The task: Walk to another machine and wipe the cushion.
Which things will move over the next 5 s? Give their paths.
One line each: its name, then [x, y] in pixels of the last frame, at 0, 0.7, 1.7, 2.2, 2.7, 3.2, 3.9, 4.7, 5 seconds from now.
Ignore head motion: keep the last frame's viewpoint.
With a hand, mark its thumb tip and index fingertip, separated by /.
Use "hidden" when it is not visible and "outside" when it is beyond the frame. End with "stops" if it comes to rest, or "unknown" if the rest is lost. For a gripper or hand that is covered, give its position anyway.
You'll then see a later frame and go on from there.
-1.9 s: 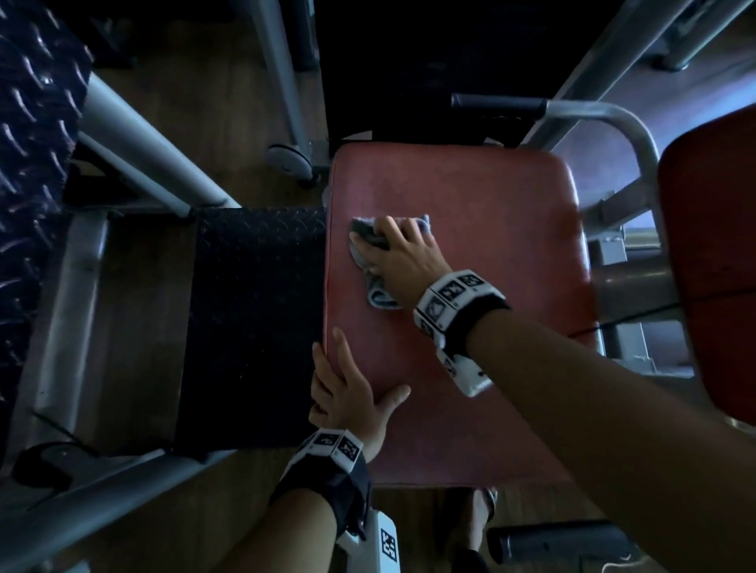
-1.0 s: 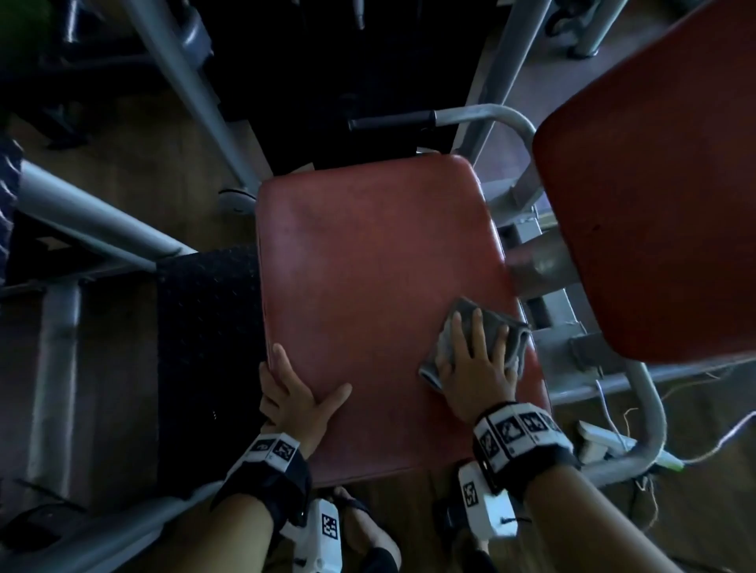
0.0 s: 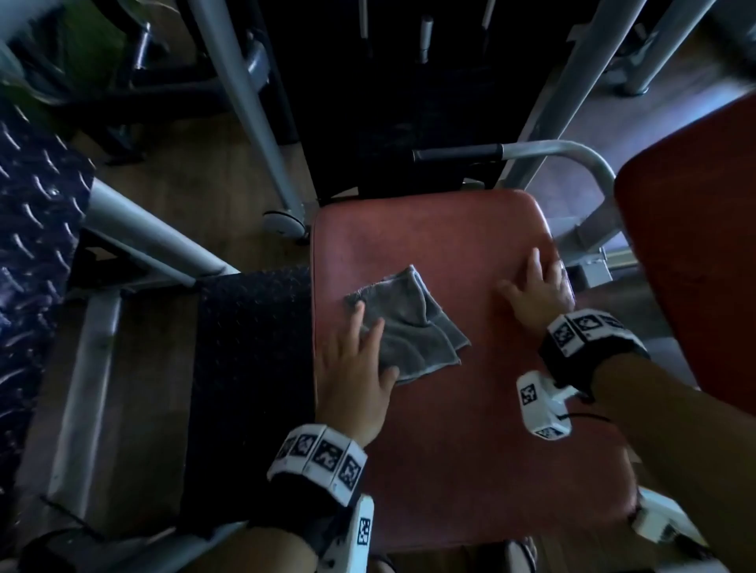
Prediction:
grey cleaning cloth: [405, 325] [407, 292] [338, 238] [337, 254] [335, 256] [335, 321] [332, 289] [338, 376] [337, 341]
left hand: [399, 361]/[381, 311] [442, 325]/[412, 270] [344, 232]/[315, 209] [344, 254]/[317, 219] [337, 251]/[310, 224] [339, 321]/[310, 285] [337, 293]/[310, 261] [339, 383]/[310, 346] [331, 343]/[309, 314]

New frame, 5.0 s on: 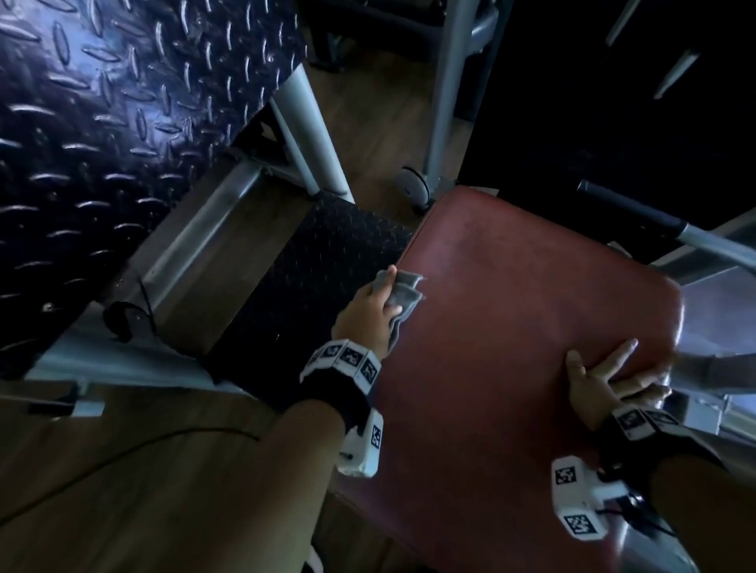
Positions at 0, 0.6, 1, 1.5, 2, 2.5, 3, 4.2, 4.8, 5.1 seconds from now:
grey cleaning cloth: [399, 301] [372, 345] [354, 378] [328, 444] [326, 439] [357, 480] [361, 487] [342, 465] [397, 426] [402, 416]
left hand: [393, 300]/[392, 265] [364, 345]/[364, 306] [348, 372]/[345, 330] [328, 439]/[300, 400] [330, 437]/[298, 399] [366, 489]/[302, 463] [370, 494]/[304, 464] [360, 482]/[303, 436] [394, 445]/[412, 399] [409, 445]/[416, 395]
right hand: [572, 348]/[634, 342] [566, 347]/[619, 348] [574, 348]/[638, 341] [569, 351]/[630, 346] [581, 395]/[628, 359] [585, 430]/[649, 406] [582, 428]/[648, 402] [580, 427]/[647, 401] [574, 424]/[644, 400] [573, 425]/[644, 401]

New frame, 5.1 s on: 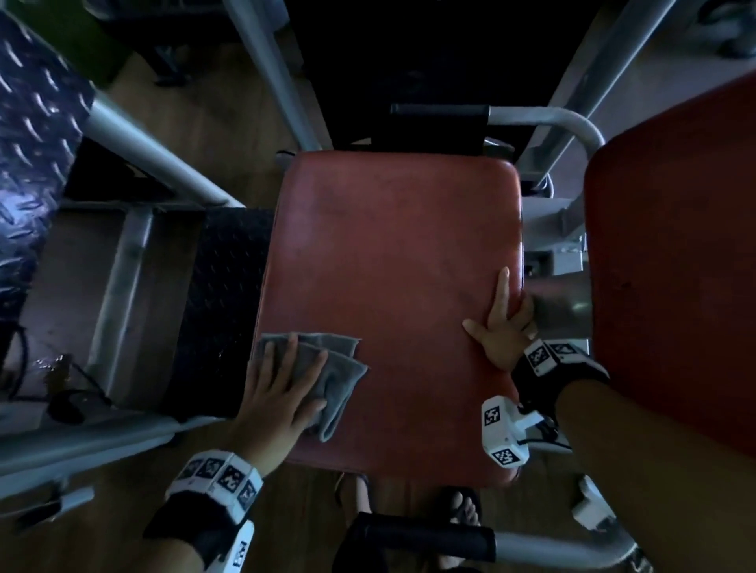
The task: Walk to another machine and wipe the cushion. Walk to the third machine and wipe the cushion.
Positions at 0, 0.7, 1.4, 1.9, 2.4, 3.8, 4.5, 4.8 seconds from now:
grey cleaning cloth: [313, 376] [356, 372] [468, 341] [473, 405] [469, 427] hidden hidden hidden
left hand: [323, 396]/[323, 353] [289, 387]/[285, 342] [287, 417]/[269, 357] stops
right hand: [463, 317]/[508, 271] [369, 381]/[355, 336] [433, 346]/[460, 307] [462, 439]/[484, 363] [454, 442]/[497, 384] unknown

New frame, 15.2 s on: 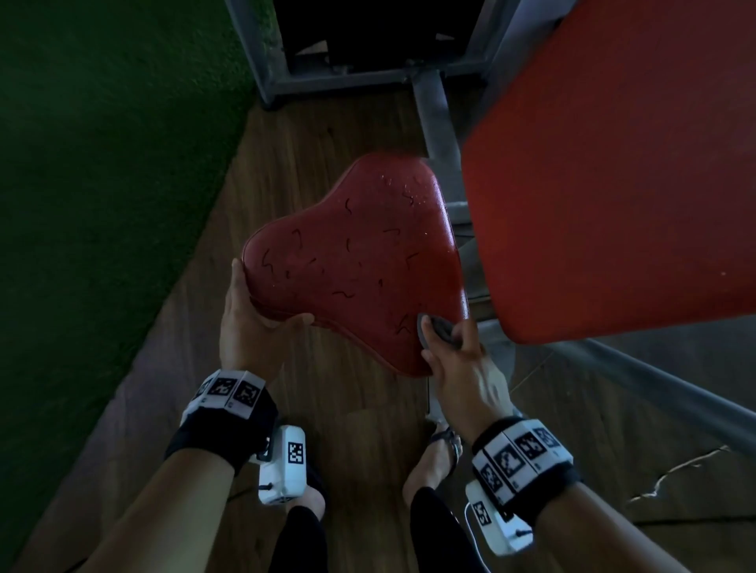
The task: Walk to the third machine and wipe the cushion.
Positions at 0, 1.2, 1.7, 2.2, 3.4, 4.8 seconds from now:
grey cleaning cloth: [442, 333] [399, 281] [396, 282] [444, 331] [413, 322] [426, 267]
right hand: [424, 353]/[422, 320] [395, 295]/[384, 267] [397, 290]/[382, 266] [435, 350]/[432, 313] [382, 350]/[395, 311] [404, 278]/[416, 243]

